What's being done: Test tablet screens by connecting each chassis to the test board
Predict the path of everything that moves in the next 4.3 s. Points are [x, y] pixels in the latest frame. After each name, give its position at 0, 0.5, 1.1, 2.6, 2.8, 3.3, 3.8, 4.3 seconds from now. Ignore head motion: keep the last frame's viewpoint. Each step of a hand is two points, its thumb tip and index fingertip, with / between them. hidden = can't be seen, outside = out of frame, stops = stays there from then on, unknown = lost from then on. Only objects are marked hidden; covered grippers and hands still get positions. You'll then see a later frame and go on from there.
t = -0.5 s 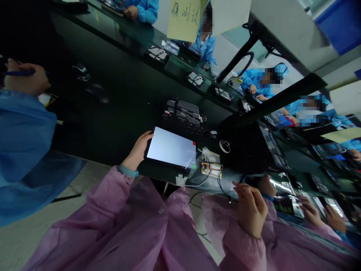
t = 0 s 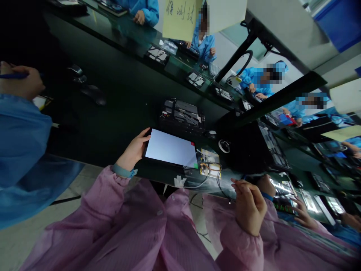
clear protective film: [209, 173] [203, 169] [195, 165] hidden hidden hidden hidden hidden
left hand: [153, 136]/[151, 128] [155, 135]/[154, 124] [157, 142]/[153, 125] [155, 134]/[150, 127] [154, 134]/[148, 125] [147, 146]/[144, 136] [159, 139]/[155, 131] [160, 137]/[157, 132]
right hand: [243, 187]/[242, 188] [237, 180]/[236, 180] [224, 168]/[221, 169] [197, 173]/[195, 165] [189, 171]/[185, 164] [188, 172]/[186, 164] [205, 168]/[202, 162] [196, 164]/[191, 158]

